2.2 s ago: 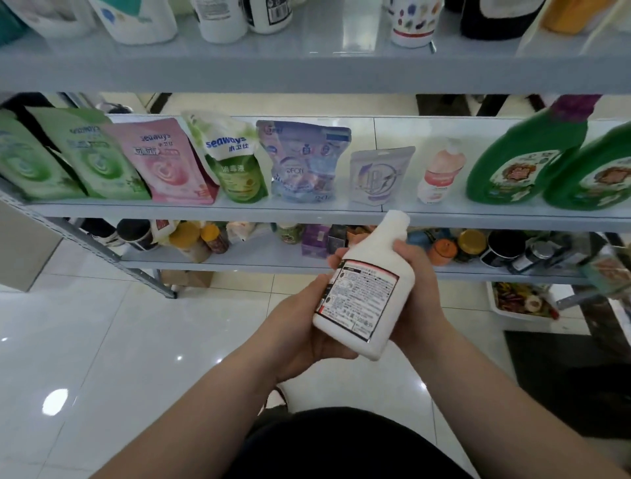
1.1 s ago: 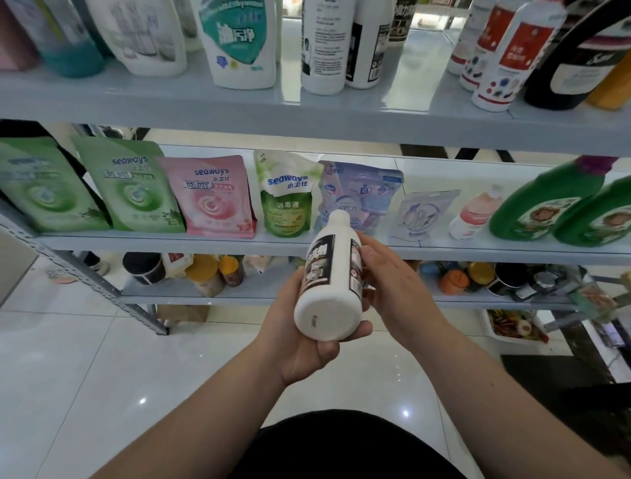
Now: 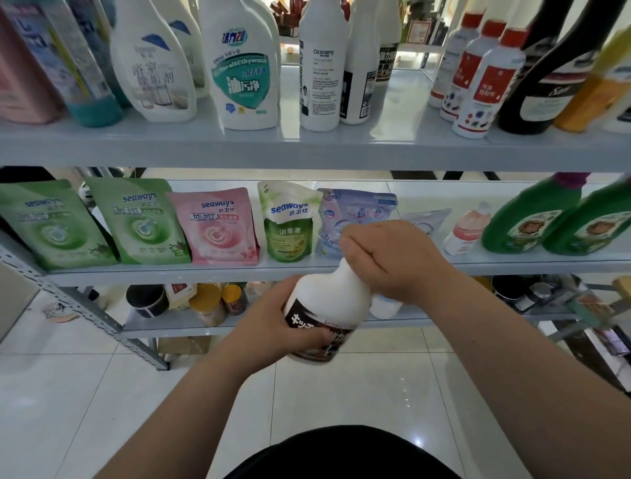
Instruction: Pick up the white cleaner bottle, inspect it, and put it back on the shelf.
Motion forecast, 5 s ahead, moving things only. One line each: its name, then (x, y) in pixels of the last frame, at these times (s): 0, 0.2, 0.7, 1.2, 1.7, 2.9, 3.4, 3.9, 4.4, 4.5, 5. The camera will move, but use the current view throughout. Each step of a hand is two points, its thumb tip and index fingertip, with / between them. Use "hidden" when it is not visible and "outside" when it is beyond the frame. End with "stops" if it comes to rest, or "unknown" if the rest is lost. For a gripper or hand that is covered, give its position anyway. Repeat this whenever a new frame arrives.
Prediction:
white cleaner bottle with black label: (327, 308) (331, 267) (452, 41) outside outside (392, 53) (394, 50) (396, 57) stops
white cleaner bottle with black label: (386, 44) (386, 44) (386, 44) (384, 55) (381, 58) (414, 92) (412, 94) (415, 100) (396, 241) (392, 264) (450, 302)
left hand: (333, 336)/(327, 277) (343, 301)/(327, 243) (430, 31)/outside (413, 20)/outside (402, 1)/outside (450, 83)/(425, 39) (442, 89)/(409, 60) (451, 86)/(422, 52) (412, 256)/(387, 220) (403, 270)/(383, 259) (464, 310)/(438, 277)
right hand: (345, 237)/(359, 257) (339, 225)/(350, 227) (507, 28)/outside outside outside (397, 23)/(396, 5) (414, 2)/outside (470, 24)/outside (429, 193)/(426, 153) (426, 206)/(412, 185) (505, 287)/(502, 266)

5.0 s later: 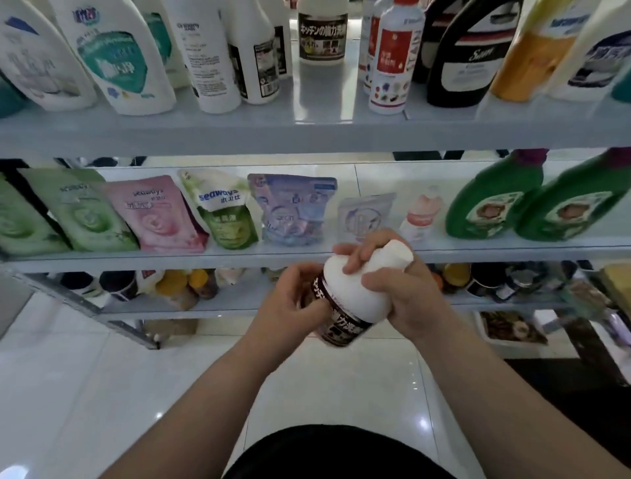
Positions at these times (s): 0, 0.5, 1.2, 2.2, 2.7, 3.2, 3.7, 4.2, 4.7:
white cleaner bottle with black label: (353, 294) (425, 318) (385, 324) (232, 300) (162, 324) (177, 252) (282, 78) (307, 48) (314, 58)
white cleaner bottle with black label: (281, 40) (281, 40) (281, 40) (281, 40) (281, 40) (281, 40) (281, 40) (281, 40) (294, 32)
left hand: (332, 305)/(326, 268) (441, 352)/(402, 304) (377, 316)/(422, 331) (214, 294)/(236, 291) (153, 347)/(161, 283) (186, 295)/(160, 237) (229, 29)/outside outside outside
right hand: (366, 281)/(364, 259) (434, 281)/(414, 247) (399, 270)/(361, 301) (240, 237)/(237, 238) (170, 253)/(198, 266) (160, 219)/(193, 205) (263, 10)/outside outside (300, 13)/outside

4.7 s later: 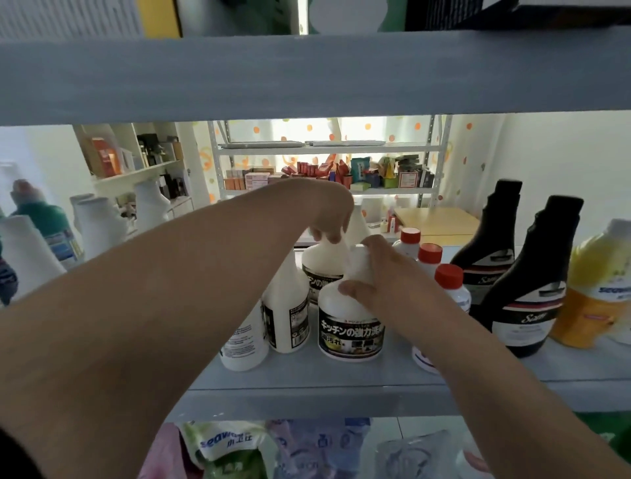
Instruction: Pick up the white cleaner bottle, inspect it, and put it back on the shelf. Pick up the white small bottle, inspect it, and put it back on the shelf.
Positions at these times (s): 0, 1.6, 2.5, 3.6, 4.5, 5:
white cleaner bottle with black label: (351, 314) (340, 288) (360, 275) stops
white cleaner bottle with black label: (323, 267) (340, 244) stops
white cleaner bottle with black label: (287, 306) (286, 302) (333, 323) (346, 319) stops
small white bottle with red cap: (450, 301) (450, 301) (450, 301) (439, 327) outside outside
left hand: (336, 236)/(342, 228) (295, 264)/(302, 250) (351, 352)/(326, 256) (355, 346)/(302, 296) outside outside
right hand: (338, 281)/(359, 249) (320, 280)/(355, 243) (372, 381)/(367, 365) (423, 369)/(443, 320) outside/(531, 477) outside

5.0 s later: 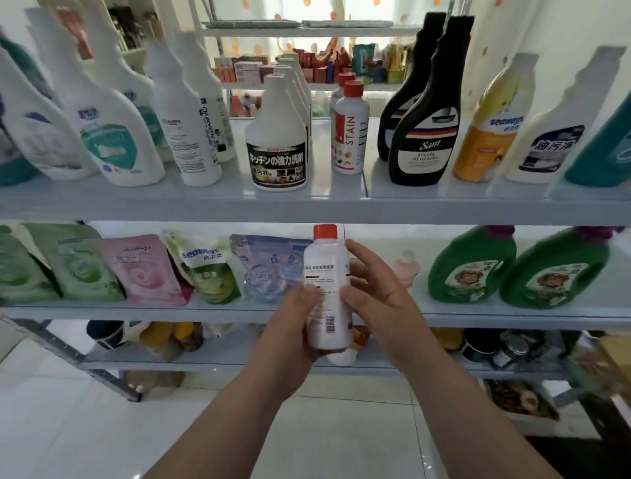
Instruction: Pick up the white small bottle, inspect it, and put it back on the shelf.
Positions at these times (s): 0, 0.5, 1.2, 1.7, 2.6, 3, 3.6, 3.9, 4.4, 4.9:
small white bottle with red cap: (327, 288) (268, 354) (337, 378) (424, 393) (388, 359) (337, 285) (395, 174) (408, 151) (394, 142) (350, 137)
small white bottle with red cap: (349, 130) (349, 130) (349, 130) (349, 130) (349, 130) (349, 130) (349, 130) (349, 129) (333, 145) (302, 186)
left hand: (314, 285)/(330, 279) (261, 334)/(306, 354) (345, 385)/(353, 372) (440, 435)/(405, 388) (406, 388)/(393, 345) (318, 303)/(328, 263) (353, 169)/(346, 133) (371, 157)/(333, 123) (349, 175)/(324, 142) (312, 221)/(301, 178)
right hand: (340, 288)/(342, 244) (303, 316)/(290, 298) (348, 338)/(350, 318) (443, 350)/(440, 364) (386, 297)/(398, 327) (348, 284)/(343, 264) (390, 194)/(405, 160) (405, 171)/(422, 137) (390, 161)/(403, 132) (341, 154)/(362, 127)

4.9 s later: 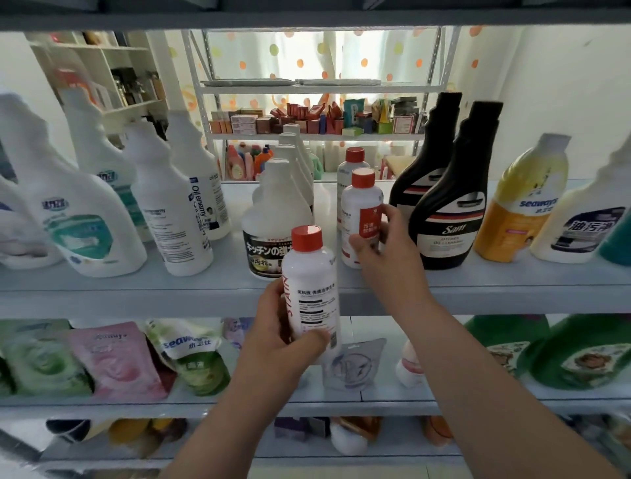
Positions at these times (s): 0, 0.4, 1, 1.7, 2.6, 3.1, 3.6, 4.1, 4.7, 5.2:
small white bottle with red cap: (361, 217) (347, 202) stops
small white bottle with red cap: (312, 293) (295, 329) (334, 419) outside outside outside outside outside (378, 326) (377, 233)
left hand: (326, 339)/(309, 279) (297, 367)/(290, 308) (328, 428)/(322, 391) outside/(448, 446) outside outside outside (343, 474)/(353, 442) (361, 358)/(360, 301) (342, 132)/(366, 110)
right hand: (351, 236)/(373, 205) (342, 273)/(347, 238) (339, 414)/(348, 363) (514, 471)/(505, 423) outside outside outside (373, 411)/(363, 398) (364, 348)/(391, 286) (353, 255)/(392, 210)

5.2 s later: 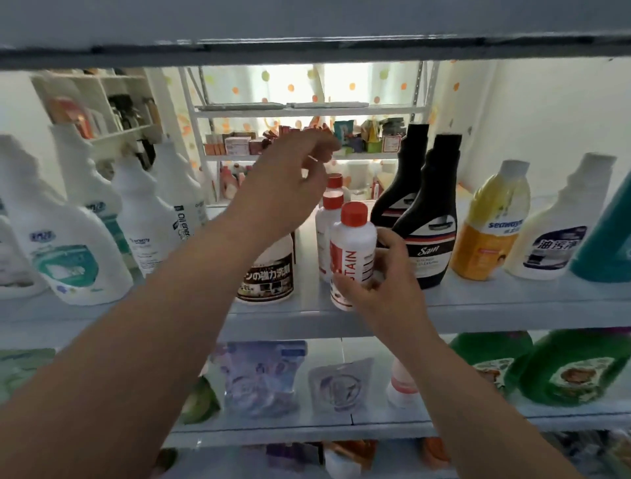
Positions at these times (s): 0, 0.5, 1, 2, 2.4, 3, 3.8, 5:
small white bottle with red cap: (352, 257) (341, 256) (339, 252) (333, 234) stops
small white bottle with red cap: (334, 188) (338, 201) (334, 153) (258, 308) (257, 368) (287, 428) outside outside
left hand: (316, 164)/(337, 144) (344, 183)/(339, 170) (336, 135)/(325, 118) (228, 259)/(220, 243) (210, 312)/(224, 298) (239, 444)/(282, 437) outside outside
right hand: (332, 278)/(365, 235) (319, 281)/(355, 233) (318, 270)/(356, 229) (309, 249)/(344, 220) (274, 360)/(273, 334) outside/(296, 476) outside outside

